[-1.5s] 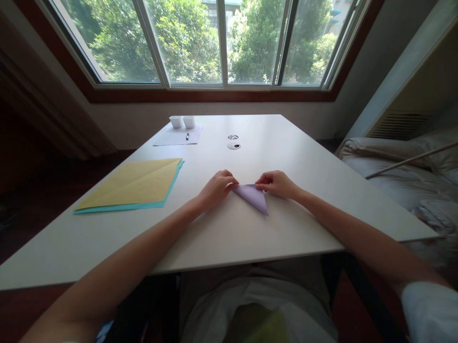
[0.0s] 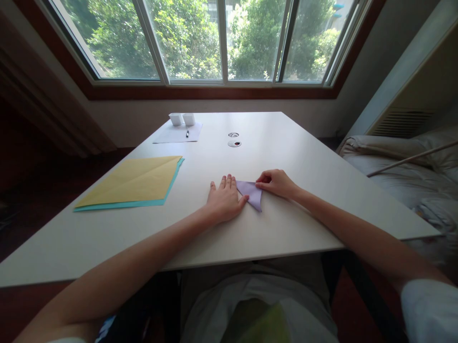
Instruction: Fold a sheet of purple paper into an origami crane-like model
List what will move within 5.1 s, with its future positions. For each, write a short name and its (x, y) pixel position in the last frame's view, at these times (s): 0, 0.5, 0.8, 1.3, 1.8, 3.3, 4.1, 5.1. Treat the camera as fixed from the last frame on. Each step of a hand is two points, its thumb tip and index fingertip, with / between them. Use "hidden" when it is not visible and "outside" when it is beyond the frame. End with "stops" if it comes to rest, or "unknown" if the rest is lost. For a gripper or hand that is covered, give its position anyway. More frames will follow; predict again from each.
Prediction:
purple paper sheet: (251, 193) (258, 185) (260, 183) (258, 186) (256, 159) (249, 158) (248, 173) (252, 176)
left hand: (248, 195)/(236, 178) (239, 181)/(238, 178) (239, 178)/(239, 176) (243, 183)/(243, 182) (242, 168)/(239, 167) (238, 168)/(234, 167) (239, 169)/(236, 170) (242, 179)/(240, 179)
right hand: (257, 185)/(258, 185) (262, 175)/(260, 173) (264, 172)/(260, 169) (261, 173)/(258, 171) (246, 180)/(244, 178) (271, 154)/(267, 163) (254, 178)/(252, 175) (257, 178)/(260, 181)

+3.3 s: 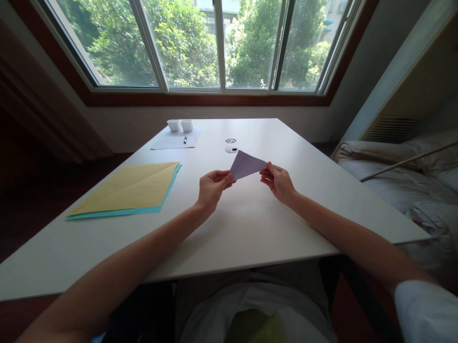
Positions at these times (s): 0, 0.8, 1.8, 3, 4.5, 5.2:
purple paper sheet: (245, 165) (245, 179) (248, 182) (250, 195) (239, 185) (240, 186)
left hand: (235, 175)/(231, 173) (236, 176)/(233, 176) (239, 186)/(238, 185) (245, 192)/(246, 194) (239, 180)/(236, 183) (239, 175)/(236, 184)
right hand: (267, 161)/(264, 170) (251, 185)/(249, 181) (254, 184)/(257, 187) (252, 186)/(246, 184) stops

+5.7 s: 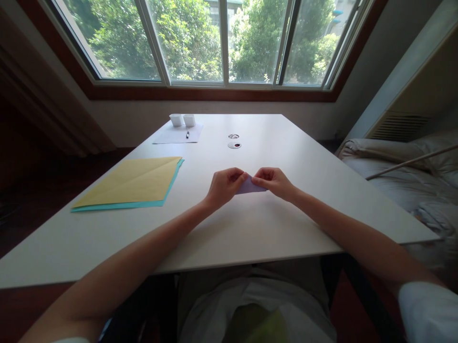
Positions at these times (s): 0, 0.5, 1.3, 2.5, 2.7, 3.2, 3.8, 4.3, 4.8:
purple paper sheet: (248, 186) (248, 187) (248, 177) (241, 171) (245, 171) (243, 170) (240, 171) (240, 173) (245, 172)
left hand: (248, 175)/(246, 180) (247, 178)/(245, 183) (246, 182)/(241, 171) (237, 167)/(240, 174) (238, 172)/(240, 172) (234, 173)/(226, 160) (233, 181)/(233, 158) (238, 184)/(229, 159) (238, 178)/(231, 163)
right hand: (253, 180)/(256, 183) (253, 187)/(255, 189) (259, 176)/(253, 173) (261, 176)/(254, 174) (264, 170)/(259, 172) (258, 178)/(256, 175) (258, 187)/(252, 185) (259, 183)/(256, 175) (259, 174)/(257, 169)

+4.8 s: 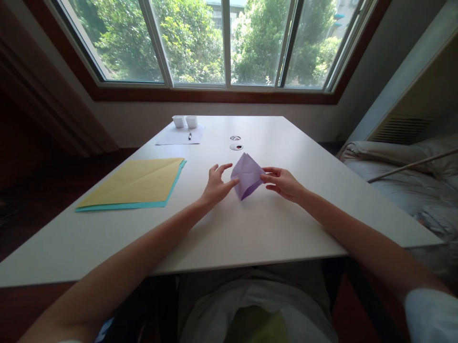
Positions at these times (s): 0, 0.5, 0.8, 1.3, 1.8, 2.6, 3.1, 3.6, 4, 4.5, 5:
purple paper sheet: (247, 174) (250, 172) (247, 171) (240, 168) (238, 173) (252, 178) (255, 175) (254, 171) (248, 184) (251, 201) (251, 193)
left hand: (240, 180)/(233, 165) (238, 178)/(237, 175) (231, 178)/(233, 178) (226, 172)/(221, 174) (224, 173)/(218, 171) (236, 170)/(218, 163) (230, 178)/(220, 163) (240, 190)/(243, 187) (235, 195)/(243, 194) (239, 220)/(249, 193) (231, 194)/(228, 175)
right hand: (261, 176)/(259, 172) (261, 178)/(260, 177) (261, 180)/(260, 181) (266, 180)/(264, 176) (268, 179)/(263, 161) (265, 175)/(266, 178) (274, 166)/(273, 158) (286, 165)/(279, 163) (279, 180)/(267, 178) (260, 190)/(250, 182) (272, 190)/(270, 175)

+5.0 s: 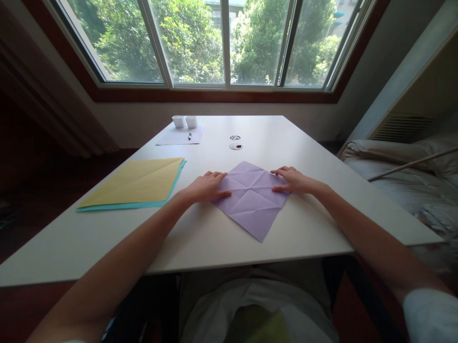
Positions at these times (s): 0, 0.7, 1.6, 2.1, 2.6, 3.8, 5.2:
purple paper sheet: (250, 192) (249, 194) (244, 186) (246, 183) (247, 185) (252, 187) (249, 188)
left hand: (231, 193)/(228, 174) (229, 186)/(221, 187) (219, 189)/(222, 180) (217, 182)/(218, 177) (216, 176)/(219, 169) (223, 178)/(227, 171) (221, 197)/(229, 174)
right hand: (272, 189)/(270, 174) (271, 190)/(273, 178) (275, 179)/(274, 179) (276, 177)/(275, 176) (282, 167)/(277, 165) (276, 169)/(277, 166) (274, 186)/(261, 186)

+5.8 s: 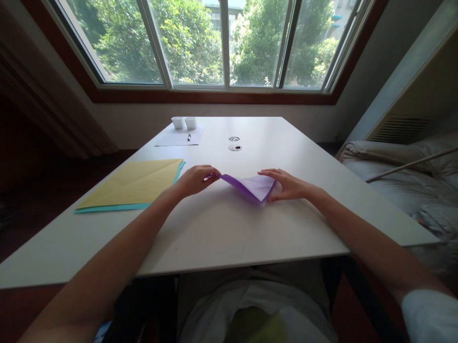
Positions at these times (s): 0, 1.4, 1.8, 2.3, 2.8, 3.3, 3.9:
purple paper sheet: (252, 187) (265, 194) (265, 192) (268, 193) (273, 194) (272, 192) (269, 194)
left hand: (218, 177)/(220, 178) (224, 172)/(221, 170) (223, 168)/(221, 168) (225, 172)/(224, 165) (224, 180)/(225, 173) (224, 176)/(223, 172) (224, 174)/(221, 171)
right hand: (270, 201)/(258, 174) (271, 173)/(268, 168) (272, 173)/(269, 168) (272, 175)/(268, 170) (275, 174)/(271, 170) (277, 173)/(272, 169) (277, 173)/(274, 167)

